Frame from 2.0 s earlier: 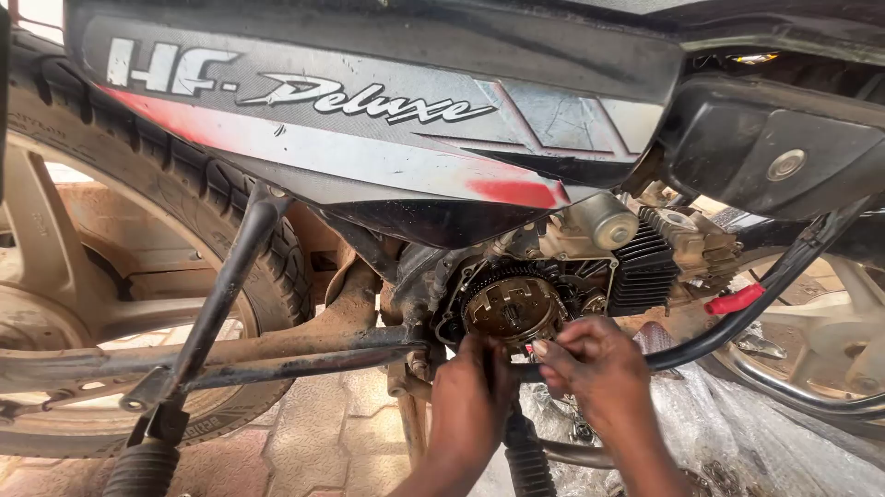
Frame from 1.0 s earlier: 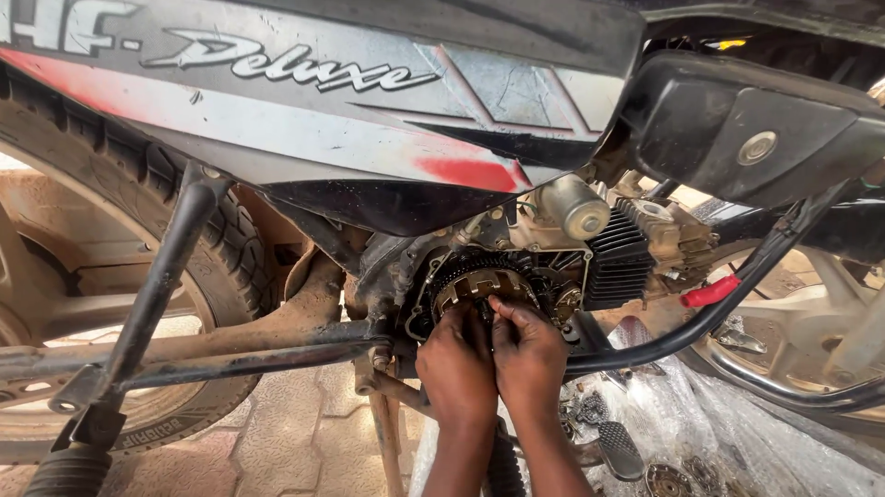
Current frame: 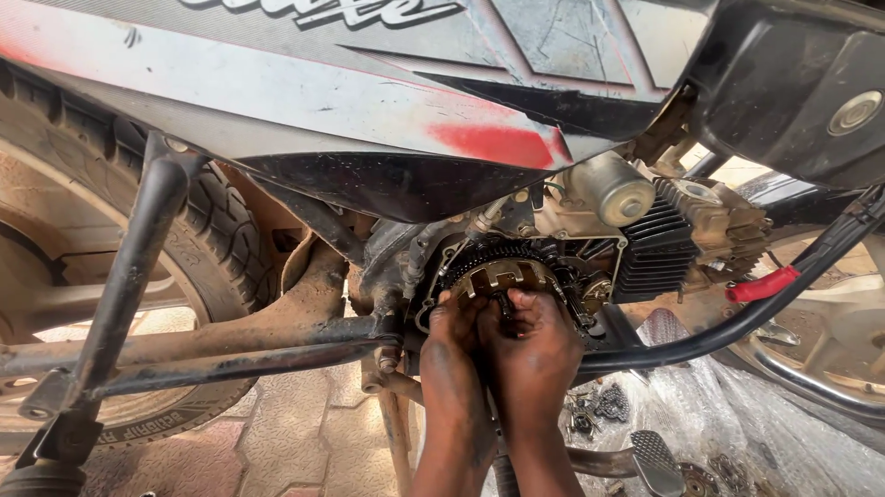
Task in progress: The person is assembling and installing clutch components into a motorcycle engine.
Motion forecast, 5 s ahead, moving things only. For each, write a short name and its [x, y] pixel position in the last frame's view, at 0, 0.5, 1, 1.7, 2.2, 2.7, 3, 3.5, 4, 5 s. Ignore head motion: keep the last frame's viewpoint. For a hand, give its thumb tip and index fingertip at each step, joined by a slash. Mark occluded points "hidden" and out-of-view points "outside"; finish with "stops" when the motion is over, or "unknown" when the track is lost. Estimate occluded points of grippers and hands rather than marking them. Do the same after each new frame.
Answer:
left hand: [440, 299]/[489, 293] [443, 285]/[506, 310] [468, 299]/[497, 302] [480, 304]/[504, 344] [482, 315]/[506, 313] [485, 317]/[510, 298] [482, 314]/[507, 296] [468, 317]/[514, 304] [467, 318]/[513, 299] [478, 310]/[521, 308]
right hand: [491, 308]/[512, 297] [494, 303]/[508, 299] [505, 324]/[519, 292] [547, 348]/[544, 324] outside outside [629, 373]/[604, 350] [531, 325]/[533, 308] [523, 340]/[531, 301] [515, 323]/[526, 303]

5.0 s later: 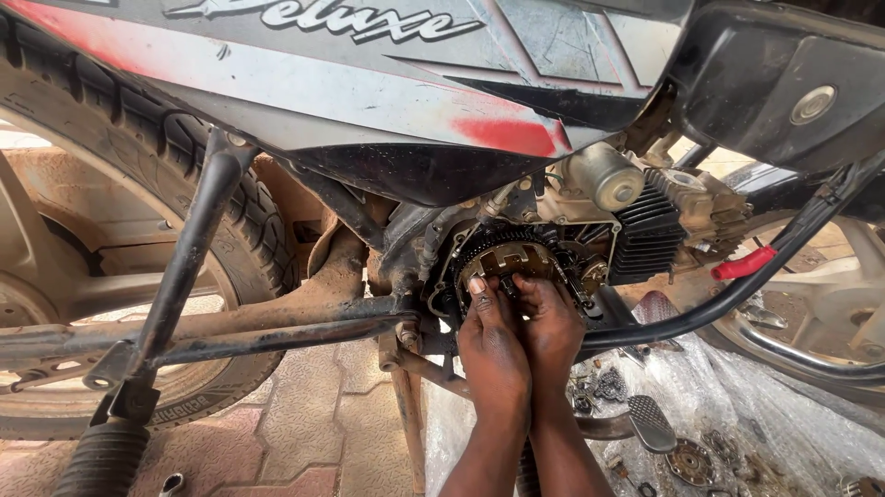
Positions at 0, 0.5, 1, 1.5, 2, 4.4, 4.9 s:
round splined clutch hub: [874, 484] [874, 484] [874, 484] [874, 484] [874, 484] [710, 428] hidden
right hand: [510, 299]/[519, 281] [502, 295]/[515, 280] [499, 280]/[514, 282] [502, 286]/[517, 277] [498, 290]/[531, 274] [715, 434]/[719, 416] [598, 444]/[594, 414]

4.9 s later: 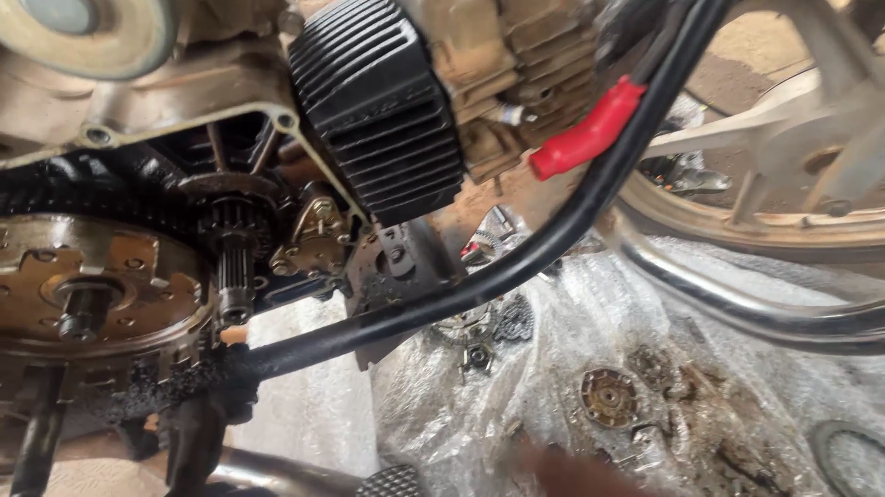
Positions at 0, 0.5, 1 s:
right hand: [521, 438]/[515, 396] [467, 307]/[466, 286] [518, 224]/[515, 239]

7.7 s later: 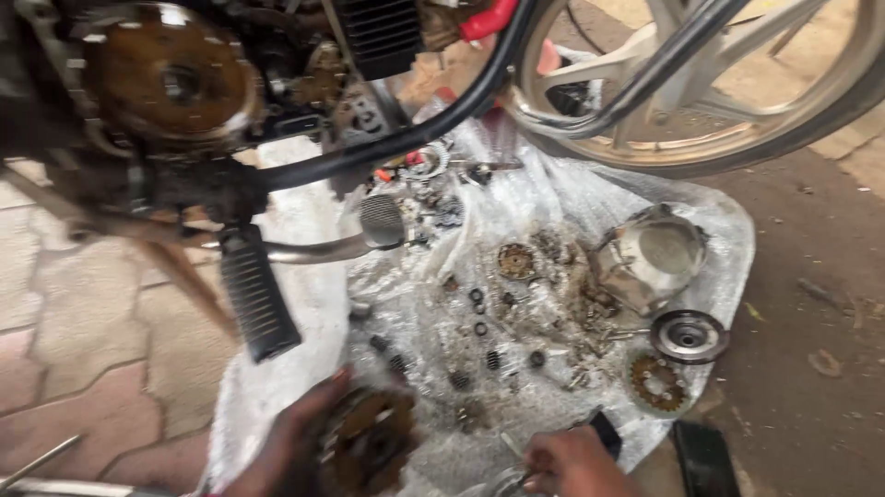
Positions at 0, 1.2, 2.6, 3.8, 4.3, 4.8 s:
round splined clutch hub: [368, 439] [321, 421] [242, 429] [336, 434] [409, 483] [309, 443]
toothed steel clutch plate: hidden [492, 490] outside [507, 482] [416, 473] [304, 443]
left hand: [339, 371]/[400, 401] [266, 363]/[338, 353] [201, 372]/[277, 380] [295, 387]/[355, 396] [344, 405]/[425, 415] [274, 414]/[333, 369]
right hand: [529, 484]/[532, 460] [526, 480]/[516, 442] [498, 473]/[486, 451] [507, 465]/[490, 445] [425, 421]/[412, 400] [425, 430]/[411, 397]

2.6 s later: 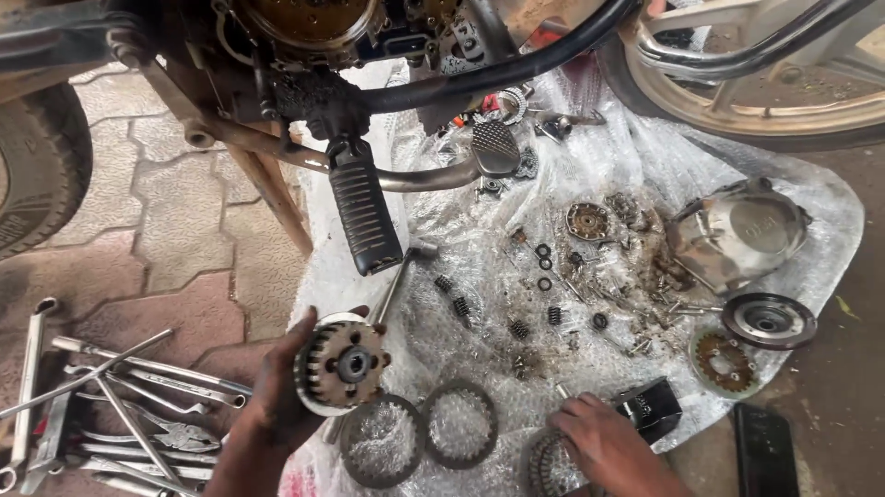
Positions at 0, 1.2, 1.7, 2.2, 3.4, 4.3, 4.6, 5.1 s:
round splined clutch hub: [342, 364] [426, 379] [496, 432] [407, 383] [429, 408] [429, 409] [427, 410] [427, 416]
toothed steel clutch plate: [564, 467] [573, 452] [495, 427] [399, 383] [422, 409] [420, 412] stops
left hand: [311, 309]/[371, 326] [391, 332]/[443, 348] [440, 353]/[510, 374] [382, 351]/[428, 319] [381, 337]/[448, 352] [382, 336]/[449, 355] stops
right hand: [566, 442]/[555, 419] [577, 435]/[559, 415] [512, 378]/[497, 358] [505, 388]/[492, 357] [431, 480]/[410, 342] [434, 496]/[414, 389] [435, 496]/[412, 362] [449, 490]/[407, 369]

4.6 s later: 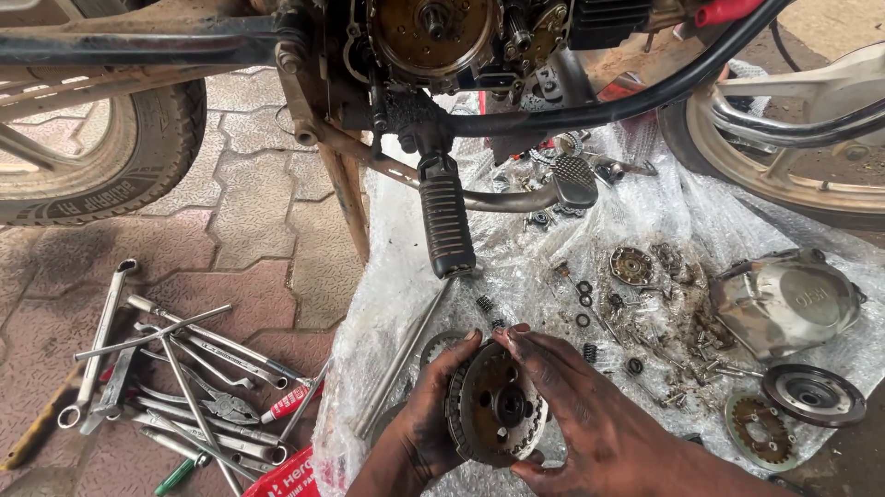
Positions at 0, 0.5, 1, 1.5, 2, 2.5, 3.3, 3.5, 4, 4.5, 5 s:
round splined clutch hub: [499, 405] [498, 410] [500, 406] [498, 401] [497, 402] [499, 401] [501, 414] [474, 394] [459, 382] [512, 433] [400, 355]
toothed steel clutch plate: [495, 405] [494, 410] [495, 406] [494, 401] [493, 402] [495, 401] [493, 415] [464, 397] [450, 386] hidden hidden
dark clutch friction plate: [604, 495] [604, 495] [604, 495] [604, 495] [604, 495] [604, 495] [604, 495] [604, 495] [596, 479] [507, 435] [391, 358]
left hand: [466, 333]/[521, 361] [468, 331]/[519, 363] [469, 328]/[518, 366] [469, 326]/[517, 364] [473, 327]/[517, 360] [474, 324]/[518, 357] [489, 351]/[529, 378] [480, 354]/[497, 342] [431, 342]/[464, 329] [476, 355]/[525, 386] [365, 307]/[421, 294]
right hand: [513, 479]/[524, 348] [518, 480]/[508, 357] [520, 474]/[510, 340] [518, 470]/[505, 337] [518, 469]/[506, 337] [517, 472]/[502, 328] [513, 474]/[505, 329] [526, 438]/[527, 340] [586, 461]/[576, 449] [531, 389]/[519, 379] [486, 376]/[478, 351]

